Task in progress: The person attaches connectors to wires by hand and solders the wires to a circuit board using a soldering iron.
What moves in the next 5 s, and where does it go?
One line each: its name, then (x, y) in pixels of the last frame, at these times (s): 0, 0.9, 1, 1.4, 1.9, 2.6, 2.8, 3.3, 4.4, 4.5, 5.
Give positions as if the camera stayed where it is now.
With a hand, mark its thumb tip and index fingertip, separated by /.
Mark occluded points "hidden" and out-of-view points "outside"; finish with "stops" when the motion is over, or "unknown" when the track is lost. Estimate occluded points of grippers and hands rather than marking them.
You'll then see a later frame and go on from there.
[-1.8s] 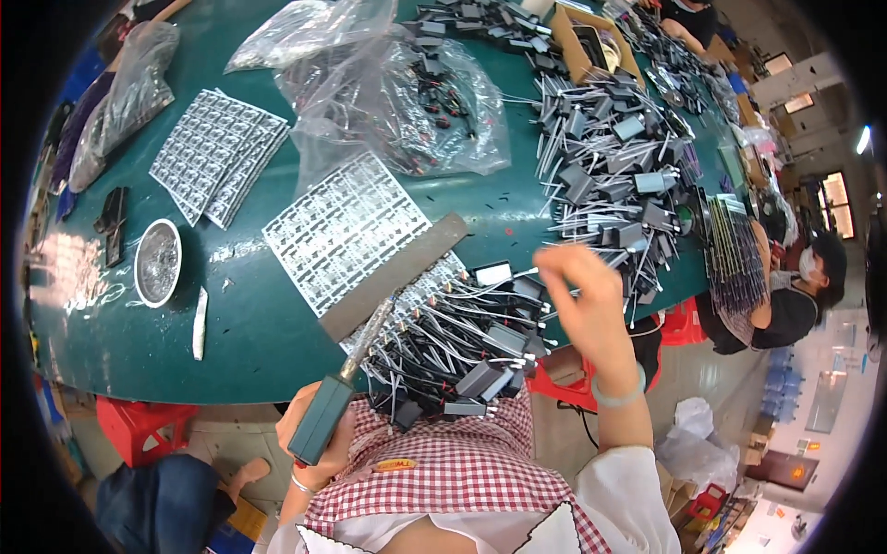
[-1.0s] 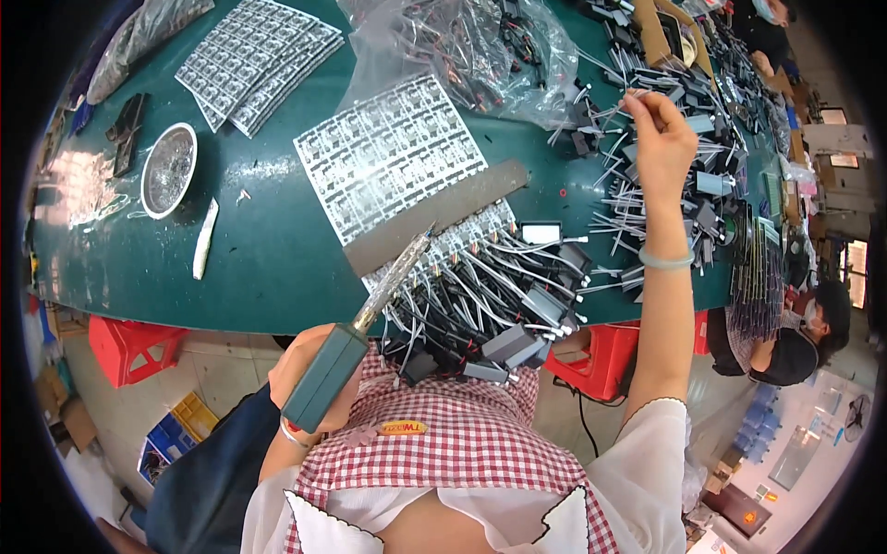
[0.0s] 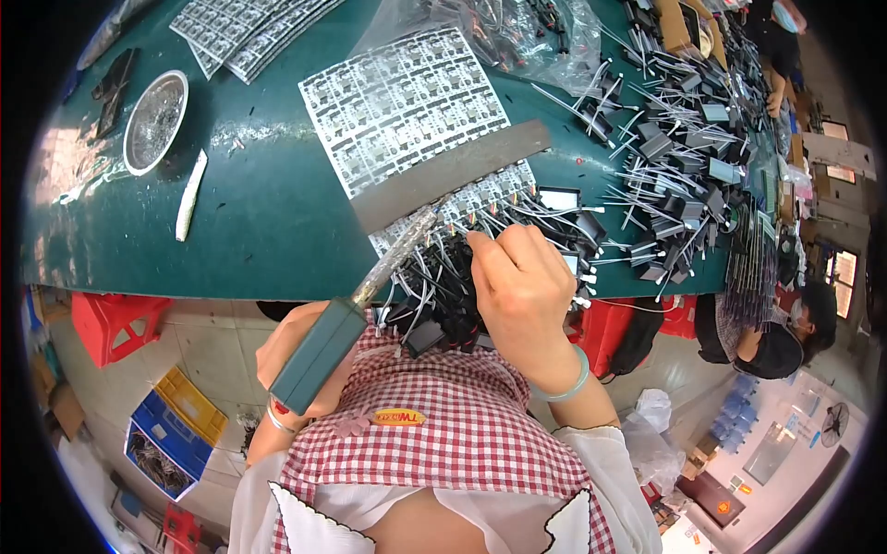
green soldering gun: (323, 350) (354, 349) (354, 349) (365, 356) (352, 361) (342, 360) (346, 357) (352, 354) hidden (58, 388) (159, 318)
left hand: (346, 342)/(336, 314) (358, 337)/(352, 327) (356, 338)/(350, 330) stops
right hand: (479, 256)/(476, 237) (476, 251)/(476, 247) (476, 255)/(475, 245) (474, 254)/(475, 243) (475, 261)/(477, 243) (476, 251)/(477, 245) (474, 248)/(474, 243) (474, 250)/(474, 242) (485, 254)/(481, 242) (518, 216)/(512, 202) (555, 102)/(553, 89)

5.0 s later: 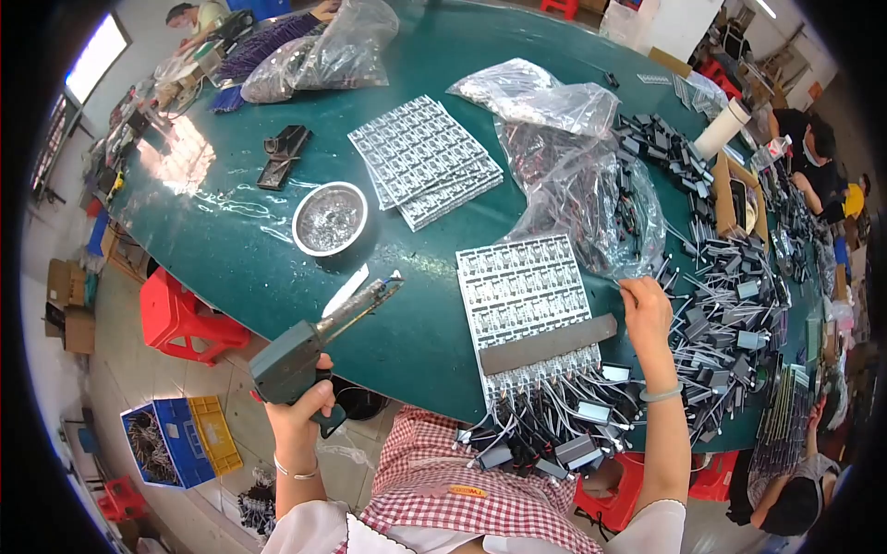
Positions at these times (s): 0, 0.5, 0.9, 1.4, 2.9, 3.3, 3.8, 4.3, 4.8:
green soldering gun: (291, 360) (331, 371) (376, 411) (416, 439) (423, 444) (425, 448) (406, 448) (398, 445) (408, 448)
left hand: (327, 385)/(307, 344) (365, 404)/(350, 360) (400, 436)/(396, 407) (426, 445)/(424, 428) (427, 446)/(424, 433) (426, 447)/(422, 435) (417, 451)/(418, 423) (414, 448)/(413, 422) (420, 450)/(422, 424)
right hand: (626, 293)/(625, 282) (644, 350)/(642, 328) (537, 403)/(537, 389) (537, 406)/(539, 388) (531, 410)/(536, 390) (531, 409)/(536, 389) (531, 408)/(536, 388) (537, 403)/(538, 371) (532, 398)/(534, 396)

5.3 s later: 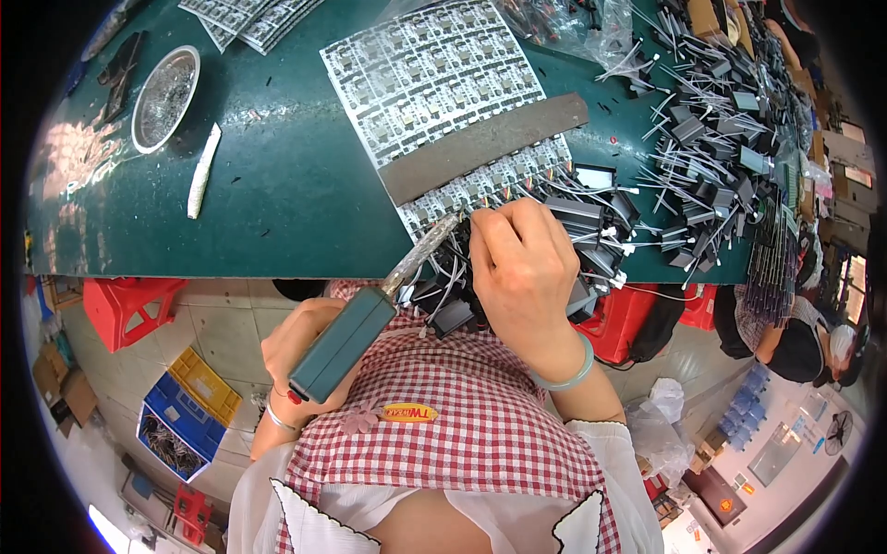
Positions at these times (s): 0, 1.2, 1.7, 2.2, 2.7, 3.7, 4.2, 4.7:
green soldering gun: (346, 339) (314, 347) (292, 329) (281, 334) (291, 333) (298, 349) (324, 345) (339, 343)
gray connector box with wires: (572, 211) (582, 235) (542, 255) (543, 255) (543, 255) hidden hidden hidden
gray connector box with wires: hidden hidden hidden hidden (619, 150) (562, 253) stops
left hand: (361, 333)/(349, 313) (338, 340)/(328, 308) (322, 329)/(310, 305) (311, 333)/(296, 309) (319, 332)/(307, 308) (326, 342)/(316, 322) (341, 344)/(328, 316) (349, 339)/(337, 324)
right hand: (482, 229)/(483, 227) (534, 291)/(533, 250) (613, 269)/(603, 241) (628, 82)/(633, 76) (631, 117)/(625, 110) (461, 237)/(466, 233) (461, 232)/(471, 239) (460, 231)/(470, 240)

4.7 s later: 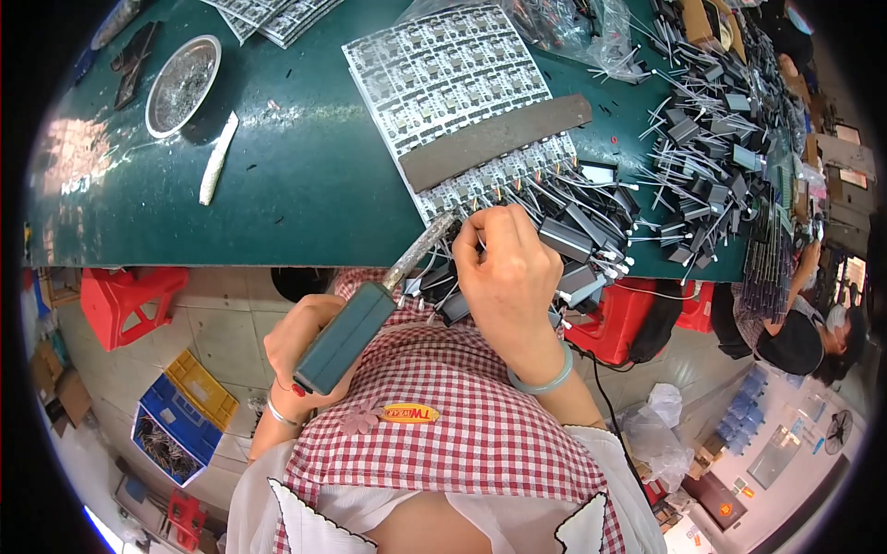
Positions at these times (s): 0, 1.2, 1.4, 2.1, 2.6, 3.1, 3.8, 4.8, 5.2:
green soldering gun: (349, 332) (326, 345) (328, 344) (341, 342) (352, 337) (347, 342) (320, 342) (344, 343) (349, 339)
left hand: (359, 329)/(347, 313) (347, 344)/(332, 310) (349, 344)/(334, 310) (358, 339)/(345, 311) (361, 329)/(351, 313) (356, 333)/(346, 318) (344, 341)/(336, 320) (358, 334)/(346, 317) (357, 332)/(346, 318)

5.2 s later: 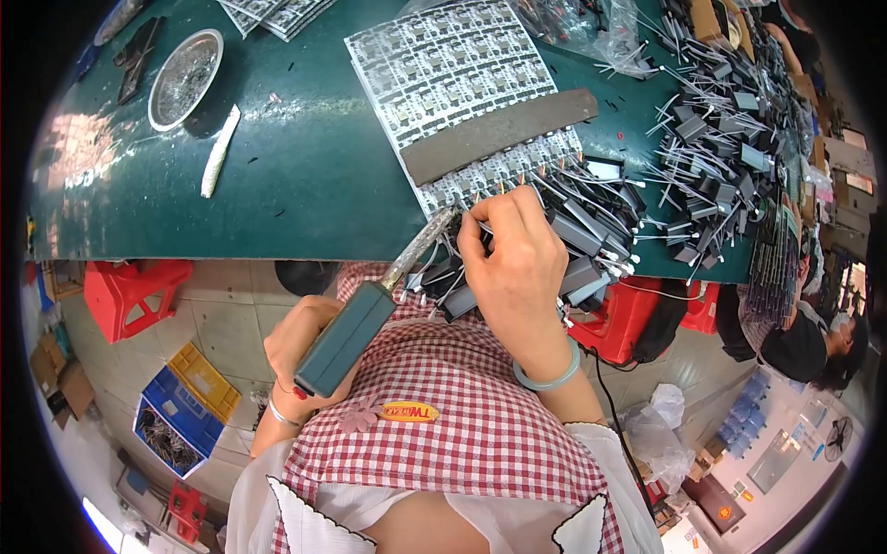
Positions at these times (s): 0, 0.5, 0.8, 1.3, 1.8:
green soldering gun: (349, 334) (337, 339) (339, 336) (331, 338) (342, 337)

